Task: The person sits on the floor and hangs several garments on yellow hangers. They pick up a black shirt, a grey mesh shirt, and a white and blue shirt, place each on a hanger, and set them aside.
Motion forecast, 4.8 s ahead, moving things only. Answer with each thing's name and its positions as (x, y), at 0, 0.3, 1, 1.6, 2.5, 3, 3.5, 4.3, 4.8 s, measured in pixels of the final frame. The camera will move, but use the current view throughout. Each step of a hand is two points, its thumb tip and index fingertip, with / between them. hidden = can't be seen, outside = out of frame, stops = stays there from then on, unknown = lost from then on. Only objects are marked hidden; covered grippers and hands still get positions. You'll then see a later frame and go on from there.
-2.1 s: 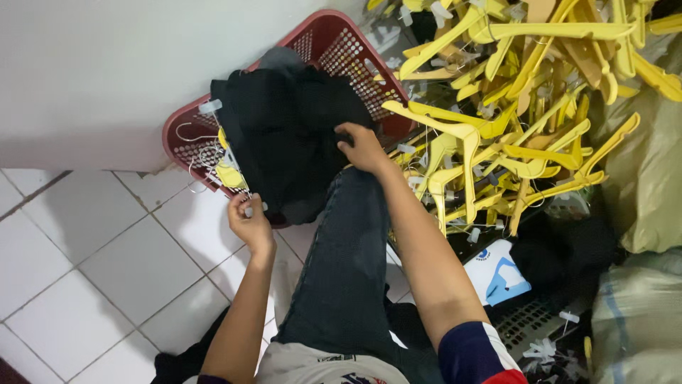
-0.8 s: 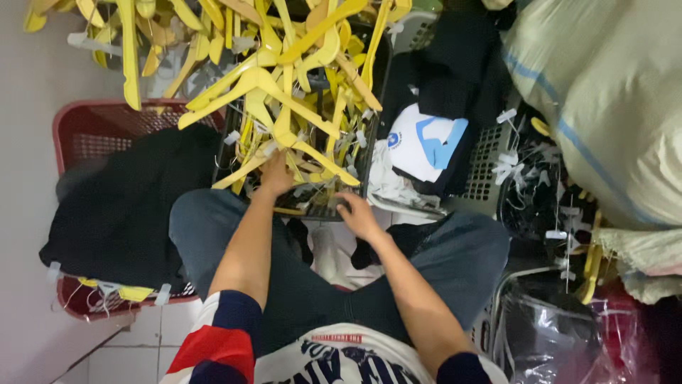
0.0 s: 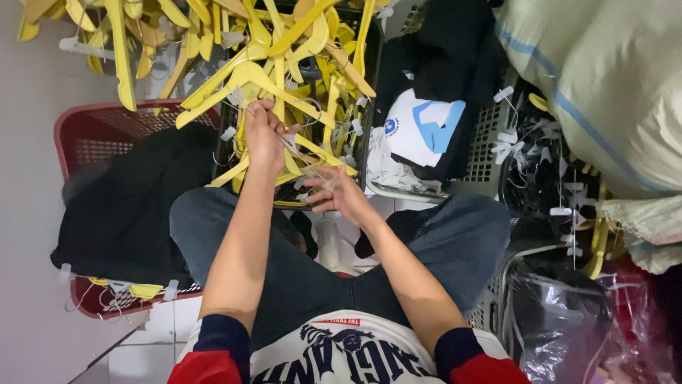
grey mesh shirt: (392, 171) (392, 171) (392, 171) (389, 155) (400, 122) (375, 145) (335, 128) (356, 154) (352, 155)
wire hanger with white clips: (293, 147) (298, 141) (306, 138) (317, 162) (333, 128) (330, 132) (264, 133) (267, 98) (260, 101)
left hand: (257, 103)/(271, 106) (263, 103)/(275, 100) (313, 126)/(316, 132) (314, 147)/(319, 151) (349, 132)/(349, 127) (350, 143)/(344, 136) (276, 133)/(276, 120) (267, 101)/(265, 83) (322, 128)/(331, 134)
right hand: (343, 168)/(319, 171) (346, 163)/(332, 166) (357, 170)/(351, 171) (386, 155)/(385, 155) (417, 134)/(404, 132) (410, 125)/(383, 124) (388, 121)/(380, 102) (376, 129)/(359, 125) (398, 117)/(372, 110)

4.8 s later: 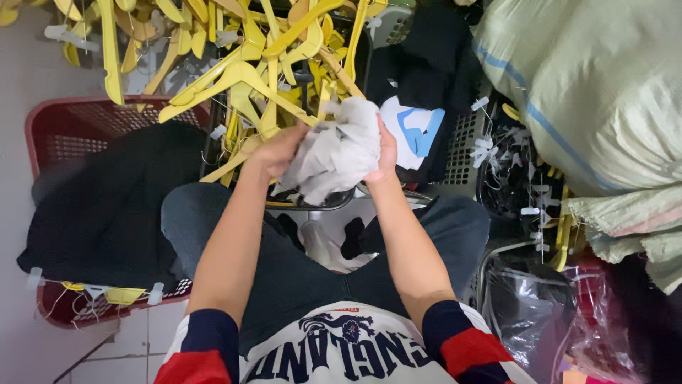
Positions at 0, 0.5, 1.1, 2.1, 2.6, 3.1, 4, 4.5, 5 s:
grey mesh shirt: (336, 151) (313, 135) (286, 122) (343, 145) (338, 123) (340, 127) (304, 154) (301, 153) (289, 136)
yellow hanger: (307, 21) (307, 21) (307, 21) (307, 21) (307, 21) (307, 21) (307, 21) (307, 21) outside
wire hanger with white clips: (241, 95) (233, 98) (250, 92) (261, 125) hidden hidden hidden hidden hidden
left hand: (304, 124)/(314, 131) (244, 76)/(246, 77) (277, 67)/(266, 77) (261, 95)/(263, 106) (286, 120)/(285, 108) (299, 116)/(300, 102) (299, 144)/(294, 126) (273, 157)/(272, 143) (287, 149)/(285, 136)
right hand: (381, 114)/(356, 107) (370, 135)/(360, 131) (321, 159)/(336, 127) (356, 128)/(353, 109) (345, 113)/(359, 110) (352, 101)/(353, 105) (331, 120)/(328, 115) (327, 132)/(324, 127) (297, 40)/(299, 50)

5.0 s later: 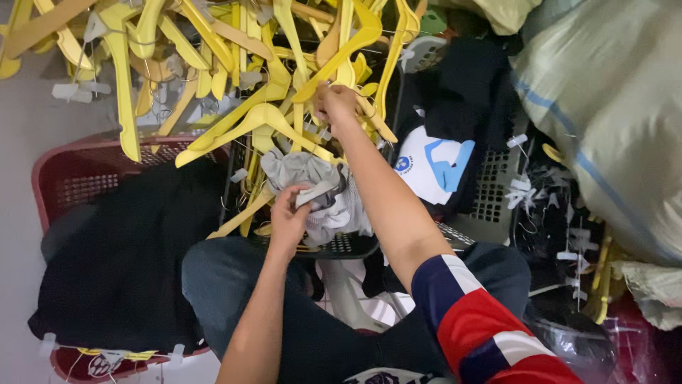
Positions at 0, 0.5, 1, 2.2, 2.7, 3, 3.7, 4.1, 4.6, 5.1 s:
grey mesh shirt: (314, 192) (316, 191) (322, 195) (320, 240) (274, 248) (283, 245) (274, 239) (284, 241) (265, 237) (301, 239)
yellow hanger: (350, 47) (369, 32) (435, 146) (429, 333) outside outside outside outside outside outside
left hand: (310, 203)/(308, 188) (307, 204)/(305, 188) (296, 202)/(297, 184) (283, 198)/(277, 192) (347, 244)/(357, 226) (323, 256)/(326, 232) (284, 260)/(284, 240) (277, 263)/(280, 242) (232, 237)/(230, 220) (253, 246)/(249, 226)
right hand: (321, 81)/(322, 90) (332, 87)/(339, 89) (378, 200)/(382, 184) (414, 234)/(423, 239) (367, 236)/(370, 238) (363, 232)/(355, 235) (378, 247)/(361, 228) (357, 256)/(359, 236) (406, 254)/(417, 239) (431, 232)/(426, 235)

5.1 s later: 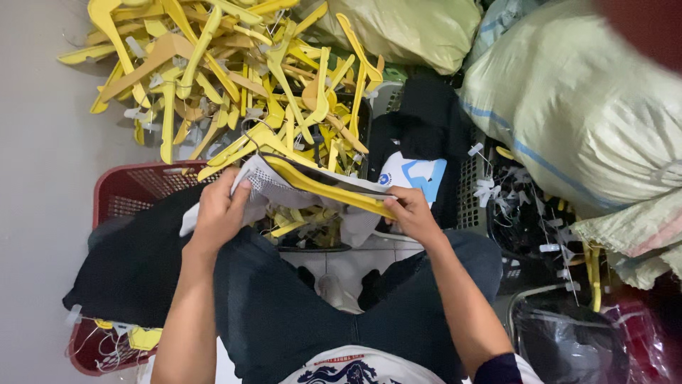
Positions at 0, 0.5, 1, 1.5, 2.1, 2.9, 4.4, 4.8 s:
grey mesh shirt: (282, 194) (286, 206) (294, 204) (322, 206) (318, 211) stops
yellow hanger: (282, 171) (272, 171) (289, 181) (299, 182) (288, 187) (277, 179) (275, 174) (276, 172)
left hand: (248, 182)/(247, 175) (253, 174)/(251, 171) (259, 178)/(255, 179) (272, 191)/(264, 187) (250, 179)/(247, 180) (232, 183)/(226, 178) (217, 159)/(218, 160) (220, 157)/(221, 159)
right hand: (382, 200)/(383, 208) (409, 200)/(382, 219) (418, 210)/(411, 210) (434, 191)/(409, 202) (428, 219)/(428, 224) (423, 218)/(415, 208) (435, 229)/(436, 222) (437, 231)/(442, 226)

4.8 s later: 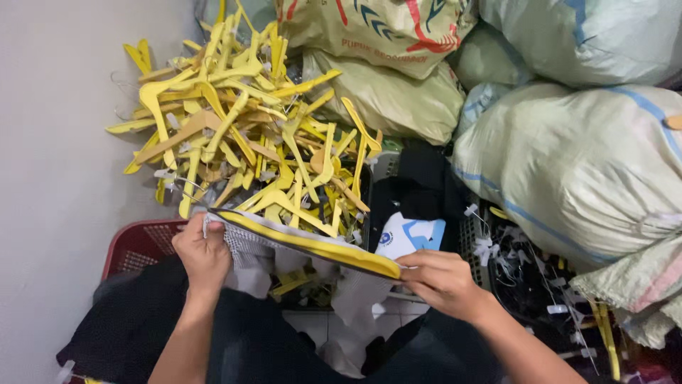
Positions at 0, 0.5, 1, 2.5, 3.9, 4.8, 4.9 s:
grey mesh shirt: (293, 265) (293, 268) (290, 255) (323, 259) (326, 245) (329, 255) (332, 256)
yellow hanger: (261, 229) (251, 229) (311, 225) (330, 212) (337, 173) (334, 191) (336, 191)
left hand: (217, 217)/(218, 222) (239, 228)/(225, 219) (294, 225)/(285, 215) (284, 233)/(273, 219) (285, 215)/(277, 200) (291, 232)/(281, 240) (289, 231)/(279, 240)
right hand: (402, 280)/(404, 274) (415, 275)/(424, 275) (344, 254)/(345, 238) (401, 251)/(397, 222) (383, 194)/(384, 189) (372, 208)/(378, 212) (376, 206)/(380, 206)

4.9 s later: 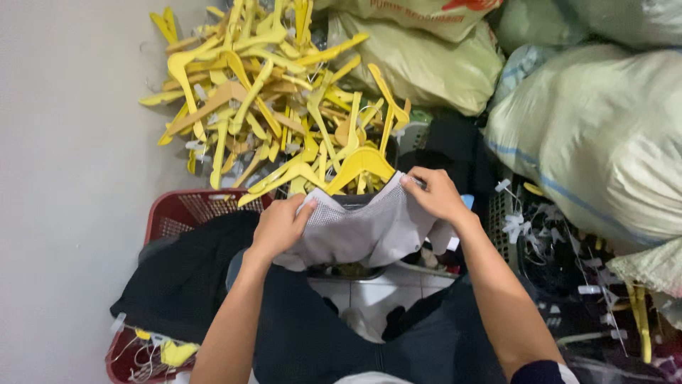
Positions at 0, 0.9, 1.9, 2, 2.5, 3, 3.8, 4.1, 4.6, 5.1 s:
grey mesh shirt: (357, 229) (364, 193) (339, 194) (338, 194) (333, 205) (336, 219) (327, 228) (341, 217) stops
yellow hanger: (362, 162) (343, 99) (255, 92) (260, 90) (235, 76) (312, 114) (325, 153) (308, 136) (341, 147) (349, 162)
left hand: (314, 202)/(304, 211) (281, 178)/(277, 185) (231, 178)/(231, 191) (230, 179)/(229, 187) (212, 167)/(211, 175) (251, 176)/(247, 179) (276, 193)/(270, 185) (261, 184)/(260, 174) (289, 183)/(287, 172) (300, 199)/(296, 190)
right hand: (405, 179)/(409, 179) (385, 234)/(391, 218) (433, 238)/(429, 234) (433, 243)/(432, 234) (431, 260)/(433, 244) (432, 225)/(435, 216) (406, 179)/(407, 170) (429, 173)/(435, 158) (421, 171)/(423, 154) (400, 174)/(404, 164)

